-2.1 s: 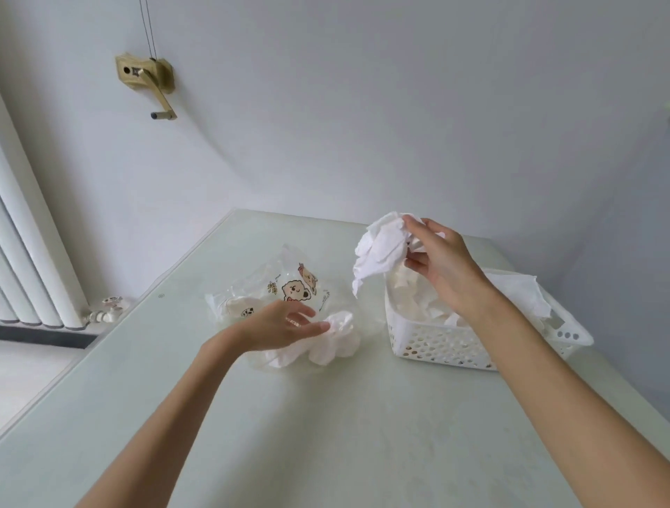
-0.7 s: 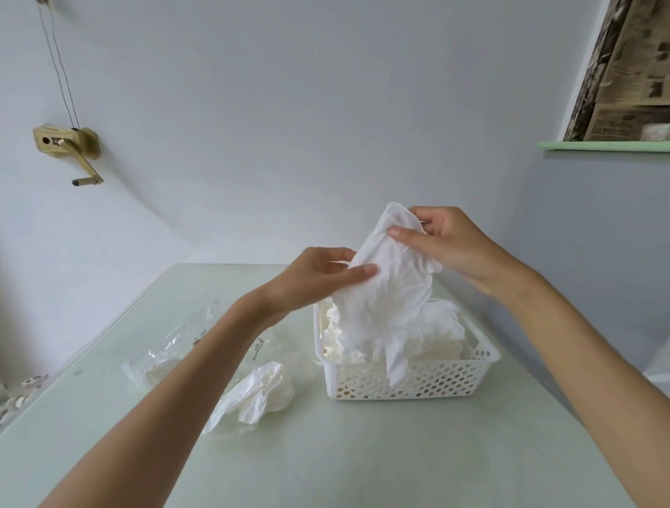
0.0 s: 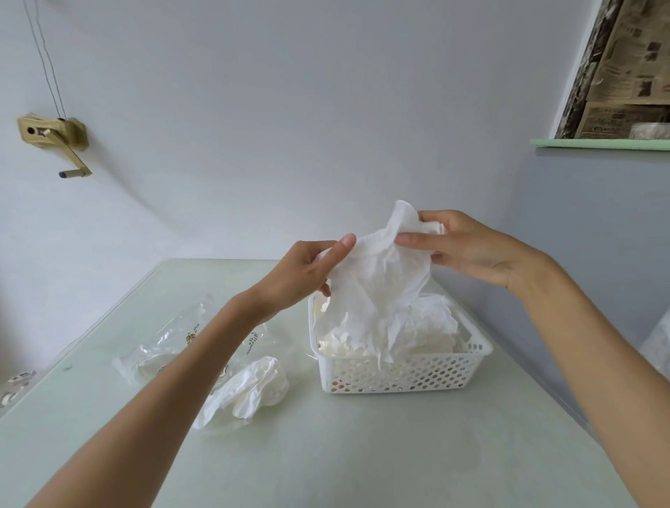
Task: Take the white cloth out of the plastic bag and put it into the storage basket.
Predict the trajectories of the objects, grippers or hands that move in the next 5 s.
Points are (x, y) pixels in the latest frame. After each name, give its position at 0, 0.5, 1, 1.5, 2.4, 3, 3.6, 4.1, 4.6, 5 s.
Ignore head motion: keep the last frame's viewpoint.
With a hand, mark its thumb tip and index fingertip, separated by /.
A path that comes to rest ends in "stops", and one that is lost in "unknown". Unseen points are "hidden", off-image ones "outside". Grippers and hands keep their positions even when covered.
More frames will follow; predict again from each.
white cloth glove: (377, 278) (371, 262) (369, 265) (396, 319) (374, 321) (380, 329) (385, 323) stops
white cloth glove: (243, 390) (243, 390) (243, 390) (243, 390) (243, 390) (243, 390) (243, 390) (243, 386) (246, 378) (251, 378)
left hand: (355, 236)/(360, 271) (322, 235)/(333, 251) (336, 226)/(338, 229) (396, 280)/(382, 270) (327, 318)/(336, 321) (381, 357)/(367, 305) (332, 307)/(331, 284) (250, 403)/(236, 373) (233, 371)/(232, 368) (224, 367)/(238, 351)
right hand: (397, 243)/(386, 241) (407, 219)/(402, 214) (412, 255)/(408, 257) (440, 294)/(446, 293) (396, 330)/(404, 298) (392, 349)/(396, 312) (403, 291)/(394, 284) (248, 389)/(252, 362) (249, 371)/(256, 373) (266, 377)/(262, 358)

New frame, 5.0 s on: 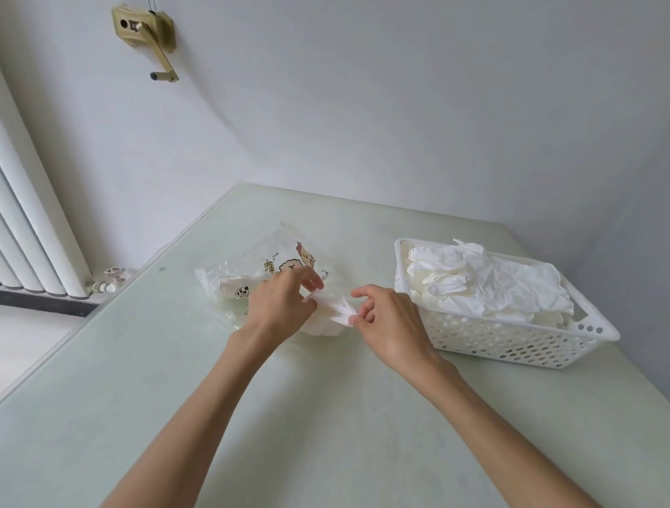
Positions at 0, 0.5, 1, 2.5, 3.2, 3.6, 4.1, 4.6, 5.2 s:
white cloth glove: (331, 311) (339, 295) (367, 267) (610, 199) (514, 274) (496, 279) (494, 280) (503, 282) (482, 276)
left hand: (308, 296)/(322, 283) (317, 313)/(329, 296) (327, 315)/(327, 299) (476, 180)/(482, 196) (480, 233)/(472, 235) (483, 217)/(485, 211) (479, 318)/(454, 263) (477, 255)/(481, 237) (373, 245)/(375, 241)
right hand: (351, 314)/(347, 295) (373, 248)/(366, 252) (402, 227)/(395, 230) (640, 162)/(608, 167) (564, 264)/(567, 267) (555, 271)/(574, 256) (496, 308)/(511, 276) (526, 283)/(527, 249) (467, 265)/(463, 271)

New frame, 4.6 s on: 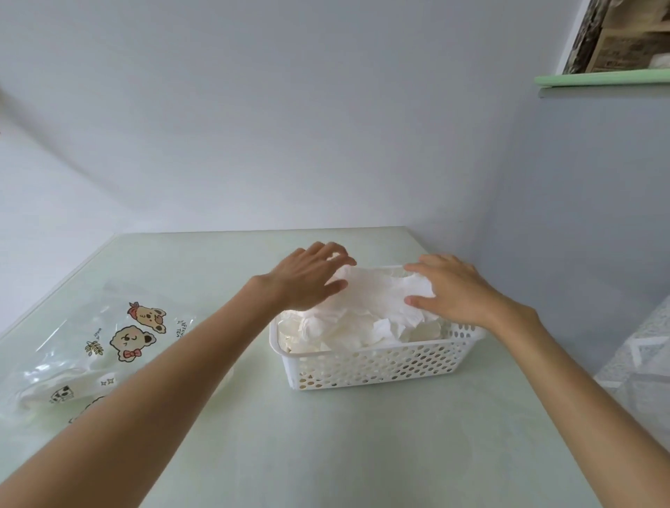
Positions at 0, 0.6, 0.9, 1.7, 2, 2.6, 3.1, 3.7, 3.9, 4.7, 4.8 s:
clear plastic bag with cartoon bears: (105, 354) (105, 354) (113, 334) (153, 318) (151, 319) (161, 318) (158, 313) (153, 330) stops
white cloth glove: (366, 306) (311, 321) stops
white cloth glove: (186, 385) (186, 385) (186, 385) (180, 367) (164, 366) (173, 372) (197, 308) (250, 285) (292, 290) (271, 296) (277, 289)
left hand: (349, 278)/(355, 256) (222, 297)/(231, 288) (154, 407)/(146, 371) (146, 368)/(157, 360) (132, 364)/(146, 360) (146, 368)/(153, 359) (158, 362)/(155, 358) (190, 232)/(231, 261) (264, 278)/(283, 287) (272, 217)/(292, 210) (274, 216)/(298, 217)
right hand: (401, 295)/(400, 260) (314, 302)/(311, 310) (197, 355)/(177, 352) (210, 343)/(202, 349) (187, 348)/(182, 341) (194, 367)/(181, 357) (223, 262)/(217, 270) (249, 215)/(238, 238) (279, 250)/(287, 229) (279, 248)/(315, 203) (243, 308)/(274, 217)

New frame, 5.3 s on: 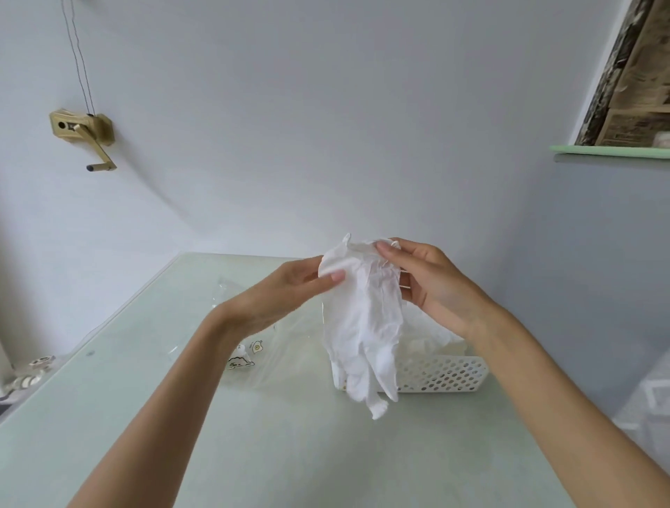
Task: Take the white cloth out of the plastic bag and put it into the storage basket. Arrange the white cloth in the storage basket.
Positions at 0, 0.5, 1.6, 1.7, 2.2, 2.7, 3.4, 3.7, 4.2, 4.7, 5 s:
clear plastic bag with cartoon bears: (249, 341) (249, 341) (249, 341) (249, 341) (249, 341) (249, 341) (249, 341) (249, 341) (249, 341) (211, 330) (201, 323)
white cloth glove: (362, 314) (356, 299) (387, 250) (397, 268) (394, 324) (416, 326) (402, 324) (397, 330) (396, 323) stops
left hand: (348, 275)/(358, 277) (355, 272)/(351, 283) (344, 201)/(350, 213) (367, 222)/(370, 233) (387, 293)/(369, 283) (415, 341)/(412, 312) (400, 351)/(390, 291) (391, 359)/(378, 310) (308, 319)/(288, 305) (219, 355)/(213, 379) (205, 348)/(207, 367)
right hand: (375, 246)/(359, 257) (388, 240)/(384, 245) (436, 233)/(435, 220) (444, 257)/(442, 245) (450, 298)/(450, 292) (422, 321)/(416, 299) (419, 337)/(415, 306) (418, 352)/(418, 318) (419, 290)/(414, 282) (262, 357)/(244, 354) (264, 355)/(254, 365)

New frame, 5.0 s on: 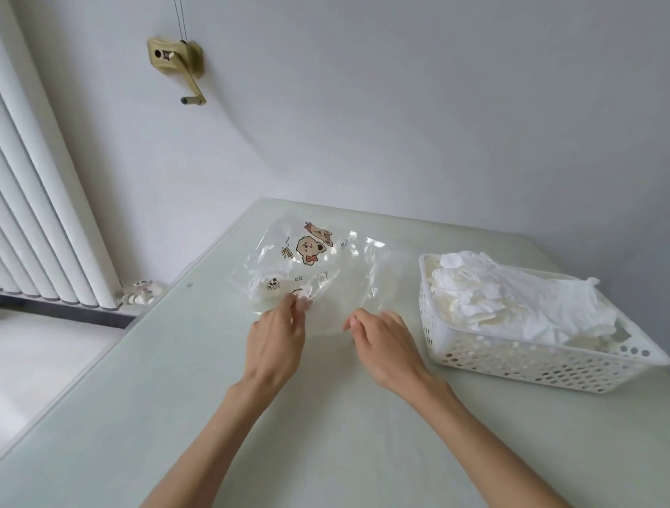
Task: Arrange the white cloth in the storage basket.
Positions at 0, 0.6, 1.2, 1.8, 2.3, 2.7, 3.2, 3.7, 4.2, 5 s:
clear plastic bag with cartoon bears: (312, 272) (331, 265) (330, 260) (340, 269) (341, 272) (307, 268) stops
white cloth glove: (274, 285) (274, 285) (320, 277) (327, 297) (422, 252) (463, 272) (492, 274) (510, 260) (478, 264) (516, 279)
left hand: (300, 297)/(301, 316) (294, 270)/(285, 289) (292, 272)/(285, 286) (309, 277)/(297, 288) (347, 233)/(316, 242) (477, 279)/(477, 274) (505, 246)/(505, 254) (538, 222)/(538, 237) (470, 197)/(453, 235) (514, 240)/(495, 268)
right hand: (359, 313)/(345, 322) (335, 314)/(345, 333) (321, 279)/(321, 277) (337, 308)/(338, 320) (472, 225)/(465, 230) (557, 230)/(549, 235) (483, 319)/(510, 235) (568, 190)/(546, 196) (545, 304)/(526, 298) (596, 219)/(573, 221)

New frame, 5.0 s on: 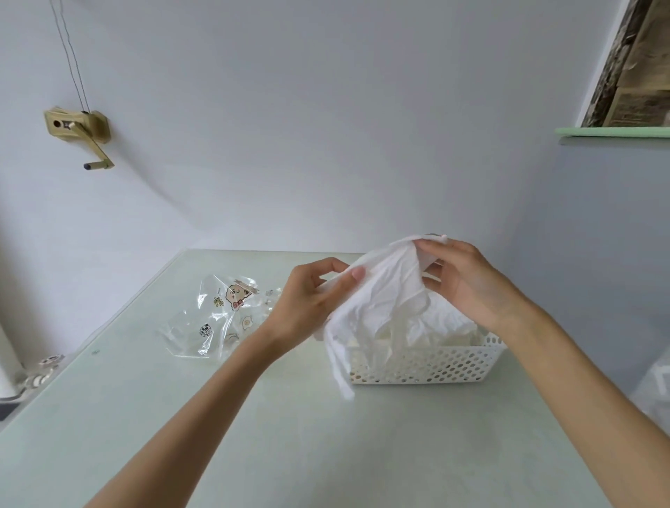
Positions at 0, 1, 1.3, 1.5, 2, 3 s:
white cloth glove: (379, 299) (402, 297) (401, 315) (395, 319) (407, 317) (399, 318)
left hand: (360, 269)/(353, 292) (383, 259)/(378, 265) (396, 271)/(380, 275) (391, 263)/(376, 264) (399, 318)/(382, 318) (393, 334)/(376, 297)
right hand: (413, 245)/(401, 249) (439, 269)/(458, 289) (448, 283)/(454, 296) (443, 288)/(450, 283) (445, 291)/(449, 291) (417, 330)/(424, 304)

